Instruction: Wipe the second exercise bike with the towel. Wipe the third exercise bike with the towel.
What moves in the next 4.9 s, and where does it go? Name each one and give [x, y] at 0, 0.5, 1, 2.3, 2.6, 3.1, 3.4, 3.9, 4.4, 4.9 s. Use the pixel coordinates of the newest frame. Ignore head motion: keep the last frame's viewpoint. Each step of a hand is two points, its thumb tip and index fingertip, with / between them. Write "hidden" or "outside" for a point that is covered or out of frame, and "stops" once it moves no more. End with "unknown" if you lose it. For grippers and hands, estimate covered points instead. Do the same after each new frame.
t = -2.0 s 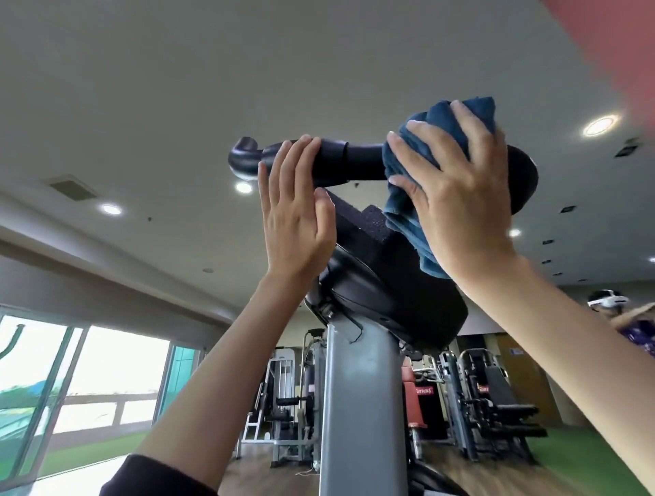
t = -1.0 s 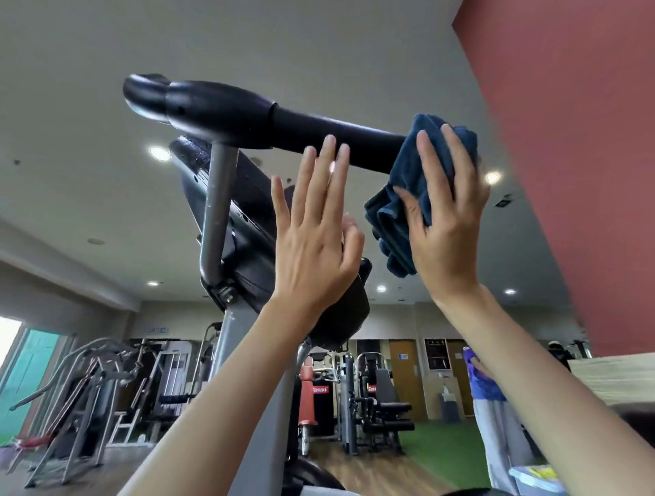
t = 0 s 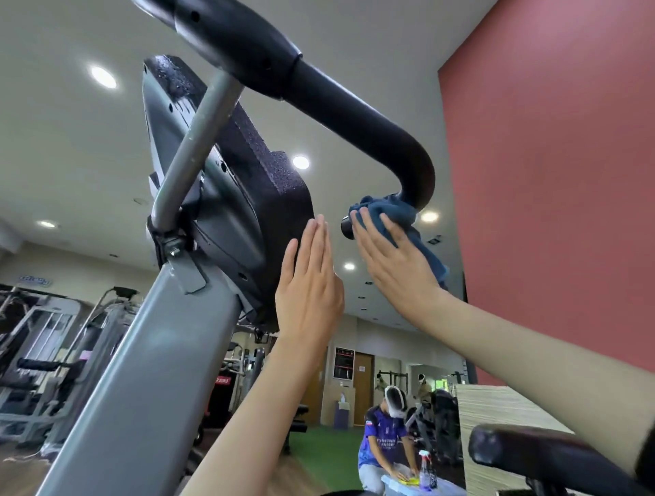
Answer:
blue towel: [397, 232] [417, 228] [385, 226] [405, 265] [420, 303] [365, 404] [228, 492] hidden hidden hidden
left hand: [323, 268]/[315, 221] [316, 270]/[323, 224] [317, 272]/[326, 227] [303, 278]/[316, 227] [301, 290]/[321, 234] [227, 372]/[260, 313] [87, 444]/[127, 375] unknown
right hand: [377, 255]/[349, 219] [389, 251]/[350, 219] [345, 243]/[328, 212] [372, 268]/[348, 241] [379, 313]/[358, 272] [315, 386]/[306, 340] [172, 465]/[176, 399] unknown

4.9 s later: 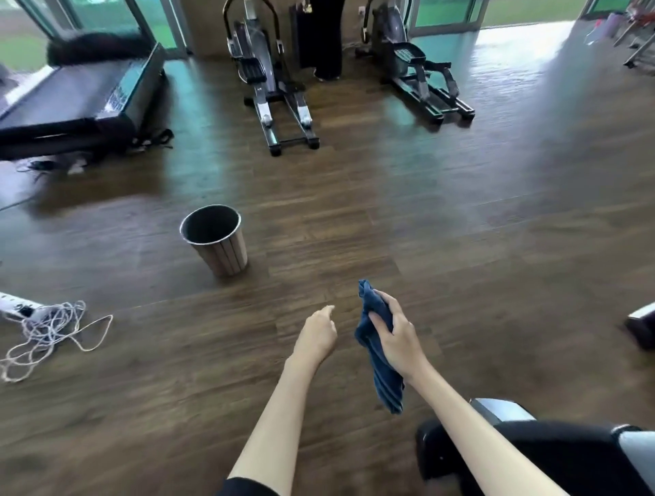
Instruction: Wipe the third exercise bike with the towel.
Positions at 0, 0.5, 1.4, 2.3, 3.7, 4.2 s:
blue towel: [379, 345] [356, 453] hidden hidden hidden hidden
left hand: [326, 320]/[329, 304] [304, 443]/[322, 430] unknown
right hand: [371, 312]/[369, 292] [339, 420]/[332, 405] unknown

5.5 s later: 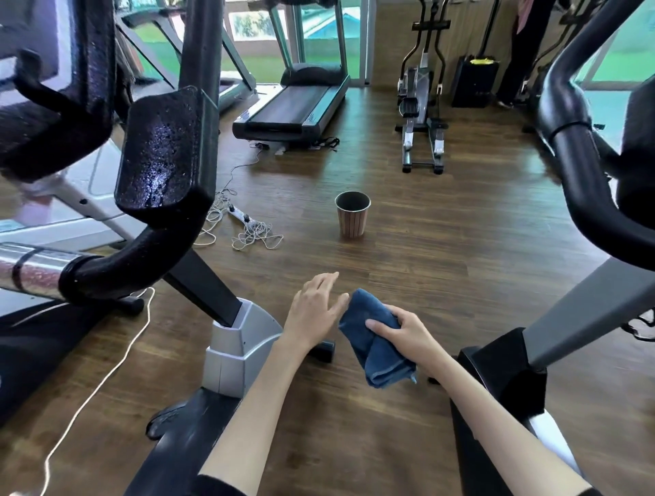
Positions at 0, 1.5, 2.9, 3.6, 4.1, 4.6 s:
blue towel: [375, 337] outside outside outside outside [197, 15]
left hand: [345, 293]/[336, 269] [284, 76]/[257, 46] [227, 90]/[194, 49] [225, 98]/[192, 52] [207, 87]/[179, 52] [205, 117]/[172, 74]
right hand: [365, 321]/[366, 310] outside outside outside outside outside

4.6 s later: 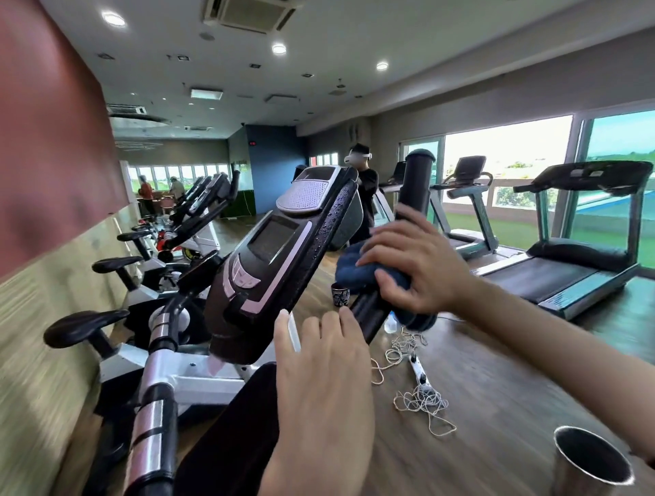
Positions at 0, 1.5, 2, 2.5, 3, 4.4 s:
blue towel: [381, 280] [359, 318] [343, 336] [363, 302] [401, 197] [399, 210]
left hand: [339, 373]/[328, 329] [304, 417]/[286, 318] [305, 409]/[272, 308] [382, 395]/[350, 336] [416, 375]/[372, 321] [434, 322]/[412, 271]
right hand: [374, 267]/[366, 263] [349, 295]/[339, 295] [338, 337]/[318, 319] [366, 310]/[341, 294] [395, 218]/[385, 198] [399, 231]/[382, 212]

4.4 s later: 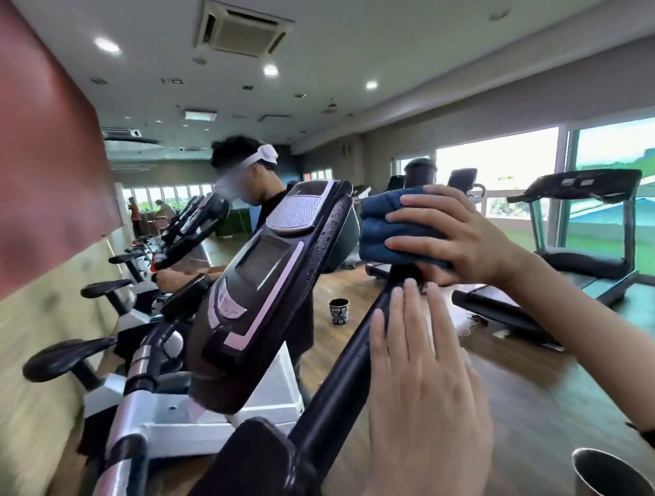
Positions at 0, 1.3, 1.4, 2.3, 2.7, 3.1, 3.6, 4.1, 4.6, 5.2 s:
blue towel: [401, 227] [428, 202] [429, 200] [423, 218] [425, 230] [407, 280] [405, 312] [344, 369] [312, 418] [431, 256]
left hand: [449, 357]/[419, 296] [423, 256]/[399, 228] [429, 254]/[427, 217] [433, 325]/[428, 279] [362, 418]/[391, 382] [337, 459]/[355, 422] outside outside outside outside

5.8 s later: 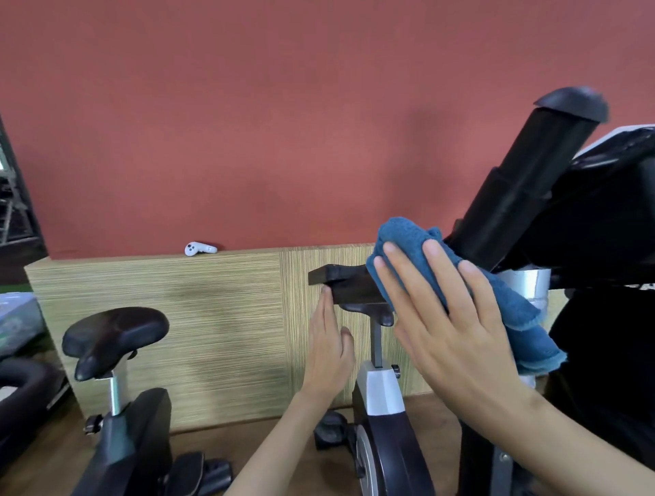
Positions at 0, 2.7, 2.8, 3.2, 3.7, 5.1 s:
blue towel: [461, 291] hidden [333, 264] [321, 265] [321, 270] [326, 270]

